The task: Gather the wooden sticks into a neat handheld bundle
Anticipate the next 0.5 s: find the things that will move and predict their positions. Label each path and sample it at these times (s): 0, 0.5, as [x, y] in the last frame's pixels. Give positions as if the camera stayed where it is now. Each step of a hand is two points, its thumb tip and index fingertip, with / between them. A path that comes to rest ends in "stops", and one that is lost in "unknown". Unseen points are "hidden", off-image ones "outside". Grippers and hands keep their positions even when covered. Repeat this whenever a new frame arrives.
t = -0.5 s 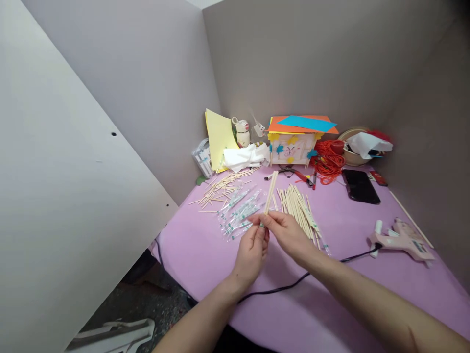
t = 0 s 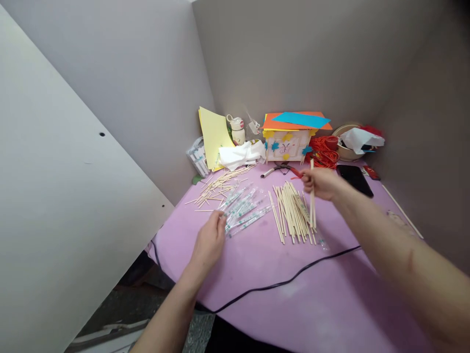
left hand: [225, 219]/[228, 222] [247, 227]/[232, 200]
right hand: [303, 164]/[308, 172] [290, 194]/[292, 187]

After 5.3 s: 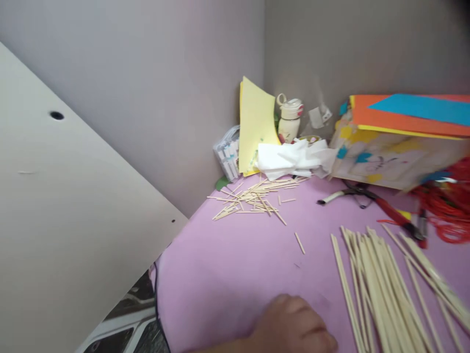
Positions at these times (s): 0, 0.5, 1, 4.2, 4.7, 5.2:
left hand: outside/[329, 343] [307, 244]/[315, 240] [368, 314]/[363, 276] unknown

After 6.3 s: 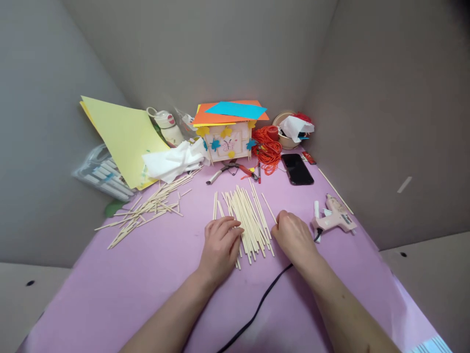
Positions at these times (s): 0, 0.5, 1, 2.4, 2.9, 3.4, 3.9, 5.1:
bundle of wooden sticks: [215, 208] [215, 208] [215, 208] [215, 208] [215, 208] [215, 208] [215, 208] [170, 203]
pair of wooden chopsticks: [269, 209] [264, 207] [266, 209] [255, 204] [257, 204] [260, 204] [279, 201] [274, 206]
left hand: [238, 236]/[245, 233] [235, 234]/[242, 232] [232, 233]/[239, 231] [228, 227]/[236, 226] [230, 226]/[237, 226] [229, 230]/[235, 229] [218, 232]/[226, 224] [179, 226]/[187, 228]
right hand: [284, 226]/[279, 226] [274, 222]/[275, 226] [278, 224]/[277, 225] [265, 227]/[265, 230] [268, 230]/[267, 235] [270, 229]/[271, 233] [286, 215]/[287, 216] [278, 217]/[283, 216]

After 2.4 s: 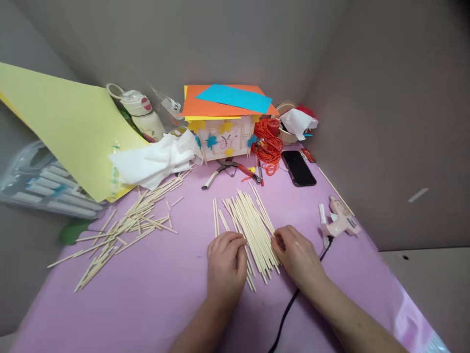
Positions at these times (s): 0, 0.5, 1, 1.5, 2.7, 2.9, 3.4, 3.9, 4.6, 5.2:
bundle of wooden sticks: [216, 220] [216, 220] [216, 220] [216, 220] [168, 233] [192, 235] [182, 240] [182, 238] [183, 239] [177, 241]
pair of wooden chopsticks: [264, 213] [267, 213] [270, 214] [288, 207] [284, 213] [284, 214] [282, 214] [285, 217] stops
left hand: [240, 246]/[249, 244] [242, 246]/[251, 244] [243, 251]/[250, 248] [231, 257]/[242, 248] [190, 270]/[199, 268] [205, 264]/[209, 266] [201, 260]/[203, 256] [203, 257]/[203, 253] [206, 257]/[204, 252] [206, 269]/[206, 262]
right hand: [277, 238]/[276, 242] [280, 241]/[279, 247] [283, 241]/[284, 246] [297, 223]/[297, 222] [289, 226]/[291, 222] [288, 226]/[290, 223] stops

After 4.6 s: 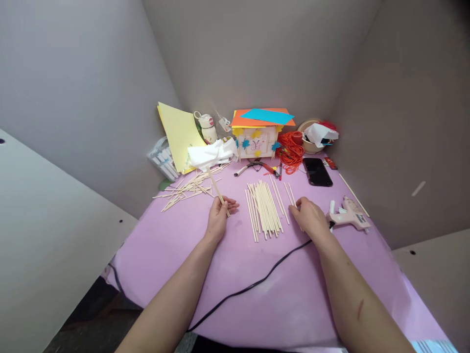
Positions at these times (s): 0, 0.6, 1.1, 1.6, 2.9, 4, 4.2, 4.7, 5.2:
bundle of wooden sticks: [218, 192] [215, 189] [219, 199] [219, 193] [239, 193] [235, 198] [234, 197] [231, 203] [232, 205]
pair of wooden chopsticks: [292, 199] [288, 195] [285, 207] stops
left hand: [229, 200]/[228, 201] [228, 202]/[229, 202] [226, 204]/[227, 202] [229, 206]/[230, 205] [245, 214]/[248, 202] [240, 210]/[241, 204] [238, 209]/[239, 202] [236, 210]/[241, 210] [236, 206]/[242, 209]
right hand: [294, 206]/[297, 206] [291, 203]/[292, 202] [258, 221]/[256, 220] [250, 216]/[249, 215] [243, 215]/[239, 217] [240, 220]/[236, 221] [239, 221]/[236, 224] [240, 223]/[233, 221] [226, 194]/[231, 205]

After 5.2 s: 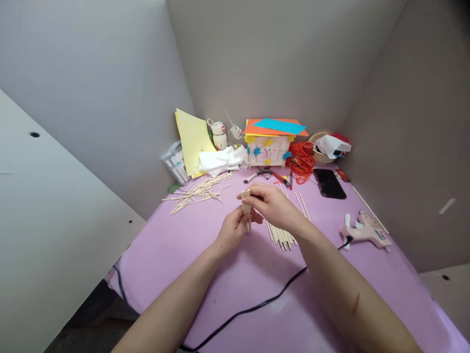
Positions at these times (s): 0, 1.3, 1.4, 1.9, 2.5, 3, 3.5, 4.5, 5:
bundle of wooden sticks: [248, 211] [247, 204] [247, 204] [245, 203] [247, 202] [244, 203] [243, 201] [232, 203] [233, 203]
left hand: [251, 212]/[256, 216] [252, 211]/[255, 218] [252, 211]/[256, 216] [251, 211]/[254, 217] [252, 212]/[255, 223] [251, 211]/[253, 218] [251, 213]/[254, 215] [239, 207]/[241, 210] [240, 208]/[244, 209]
right hand: [244, 198]/[248, 210] [245, 194]/[244, 201] [245, 193]/[243, 200] [242, 191]/[235, 187] [243, 192]/[237, 195] [238, 190]/[236, 199] [237, 192]/[235, 200] [265, 210]/[267, 208] [268, 209]/[267, 209]

